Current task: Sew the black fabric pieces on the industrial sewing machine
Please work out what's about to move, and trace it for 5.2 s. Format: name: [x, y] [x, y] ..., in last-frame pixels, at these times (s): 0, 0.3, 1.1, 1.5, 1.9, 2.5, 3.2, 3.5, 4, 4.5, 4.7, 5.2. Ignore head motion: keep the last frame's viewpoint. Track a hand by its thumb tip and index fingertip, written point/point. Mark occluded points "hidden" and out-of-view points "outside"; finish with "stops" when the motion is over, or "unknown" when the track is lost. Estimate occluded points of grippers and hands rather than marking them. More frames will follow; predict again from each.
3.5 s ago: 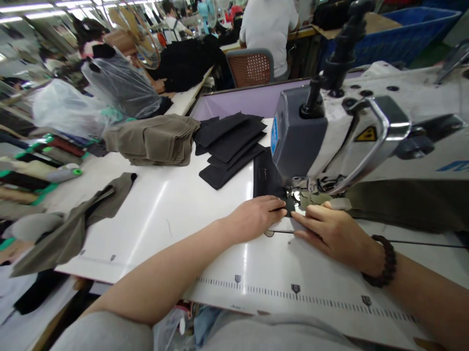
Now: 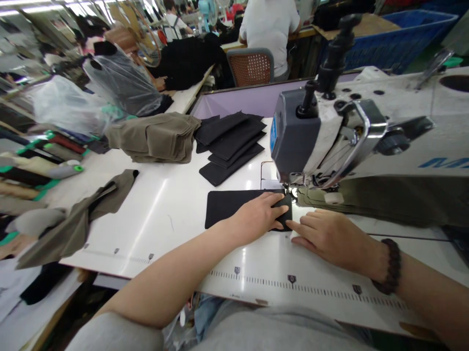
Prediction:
black fabric piece: [245, 207] [245, 206] [247, 193] [246, 185] [247, 180] [264, 192] [264, 214] [267, 185] stops
left hand: [284, 226]/[286, 209] [284, 229]/[285, 221] [277, 215]/[286, 209] [280, 204]/[286, 201] [280, 198]/[283, 197] [251, 200]/[268, 190] [285, 249]/[276, 222] [281, 218]/[277, 195] [279, 211]/[279, 189] [279, 210]/[280, 188] [279, 208]/[281, 189] [282, 219]/[284, 215]
right hand: [296, 237]/[293, 228] [295, 241]/[290, 232] [295, 222]/[290, 214] [294, 217]/[290, 206] [294, 217]/[290, 206] [302, 218]/[294, 212] [299, 240]/[291, 232] [296, 231]/[290, 220] [294, 224]/[290, 212] [293, 224]/[289, 211] [292, 223]/[290, 210] [294, 226]/[290, 215]

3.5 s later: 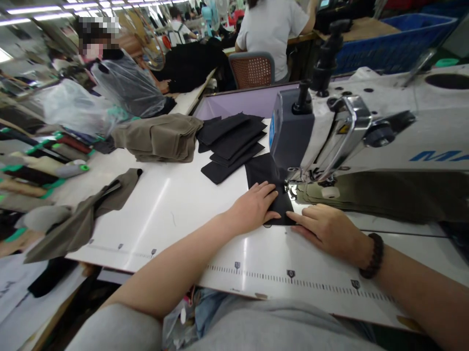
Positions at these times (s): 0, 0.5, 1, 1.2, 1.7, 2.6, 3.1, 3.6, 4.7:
black fabric piece: [267, 182] [268, 180] [268, 178] [268, 177] [267, 178] [265, 164] [250, 176] [245, 200] [247, 179]
left hand: [280, 215]/[277, 193] [279, 208]/[279, 187] [278, 207]/[279, 186] [278, 205]/[280, 187] [281, 215]/[283, 211] [279, 199]/[281, 195] [282, 209]/[276, 204] [279, 229]/[280, 226] [278, 200]/[282, 197]
right hand: [294, 226]/[289, 217] [292, 220]/[289, 209] [291, 221]/[288, 208] [291, 219]/[289, 207] [293, 222]/[289, 212] [290, 212]/[288, 199] [291, 212]/[288, 200] [294, 228]/[290, 221] [292, 214]/[290, 207]

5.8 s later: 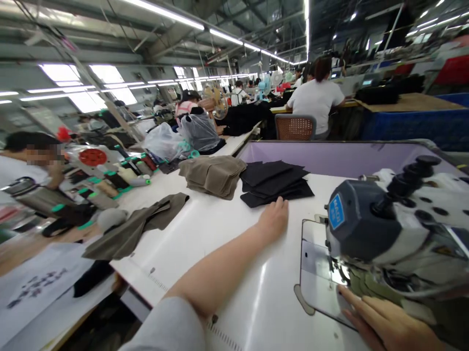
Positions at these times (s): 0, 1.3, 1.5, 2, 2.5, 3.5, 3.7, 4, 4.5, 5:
black fabric piece: hidden outside outside outside outside [311, 320] [308, 318] [305, 317] [305, 315] [309, 321]
left hand: [282, 216]/[287, 208] [293, 339]/[310, 335] [294, 342]/[310, 337] [293, 340]/[307, 333] outside [259, 308]/[270, 290] [260, 307]/[268, 292] [258, 306]/[266, 292] [259, 305]/[266, 291] [257, 302]/[266, 289]
right hand: [355, 319]/[339, 294] [460, 319]/[446, 317] [464, 314]/[450, 317] [463, 319]/[451, 321] outside outside/[370, 342] outside/[366, 339] outside/[361, 336] stops

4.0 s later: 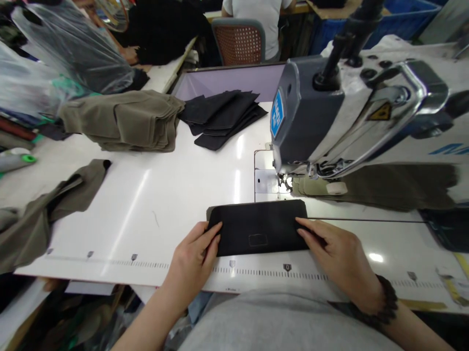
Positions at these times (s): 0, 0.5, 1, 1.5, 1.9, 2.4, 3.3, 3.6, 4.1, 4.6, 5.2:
black fabric piece: [257, 227] [257, 226] [261, 228] [262, 230] [262, 229] [261, 231] [260, 227] [258, 226] [255, 201] [265, 178] [267, 174]
left hand: [216, 237]/[223, 224] [217, 236]/[223, 223] [215, 234]/[223, 221] [214, 234]/[220, 219] [215, 234]/[220, 218] [215, 231]/[219, 218] [250, 237]/[242, 214] [269, 248]/[253, 210] [255, 206]/[258, 191] [282, 203]/[275, 178] [283, 199]/[276, 176]
right hand: [304, 231]/[296, 222] [303, 230]/[296, 221] [303, 231]/[297, 220] [304, 236]/[299, 221] [303, 237]/[300, 221] [302, 233]/[298, 219] [297, 226]/[283, 216] [285, 237]/[272, 226] [287, 235]/[276, 219] [295, 223]/[284, 213] [292, 216]/[284, 205]

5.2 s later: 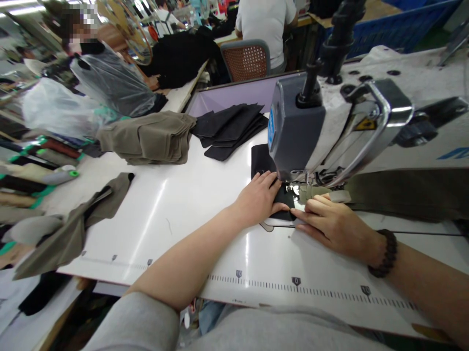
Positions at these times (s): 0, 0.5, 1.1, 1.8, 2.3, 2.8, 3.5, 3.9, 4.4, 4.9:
black fabric piece: [272, 182] [270, 178] [267, 173] [264, 162] [260, 163] [246, 204] [248, 205] [246, 193] [245, 178] [244, 177]
left hand: [290, 207]/[282, 184] [289, 205]/[280, 184] [283, 210]/[286, 204] [281, 194]/[280, 195] [283, 202]/[279, 198] [287, 230]/[283, 220] [284, 228]/[288, 222] [279, 214]/[285, 207] [281, 196]/[283, 194] [272, 192]/[280, 184]
right hand: [299, 225]/[291, 214] [298, 223]/[292, 210] [297, 220]/[292, 208] [295, 216]/[291, 200] [295, 217]/[291, 202] [300, 215]/[290, 207] [301, 231]/[294, 224] [298, 218]/[292, 209] [297, 215]/[291, 202] [297, 216]/[291, 203]

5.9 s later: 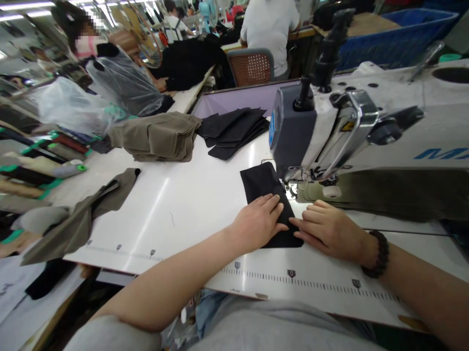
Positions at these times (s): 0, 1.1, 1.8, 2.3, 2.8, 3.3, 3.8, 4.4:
black fabric piece: [270, 202] [270, 184] [269, 180] [264, 165] [264, 163] [245, 188] [248, 203] [250, 200]
left hand: [289, 229]/[282, 206] [282, 205]/[282, 188] [282, 218]/[284, 212] [281, 199]/[281, 197] [281, 194]/[279, 195] [286, 206]/[276, 204] [286, 223]/[282, 217] [284, 223]/[285, 221]
right hand: [297, 233]/[291, 225] [292, 215]/[288, 203] [295, 221]/[291, 214] [293, 210]/[290, 200] [293, 211]/[290, 200] [293, 212]/[290, 199] [297, 217]/[290, 209] [295, 227]/[291, 221]

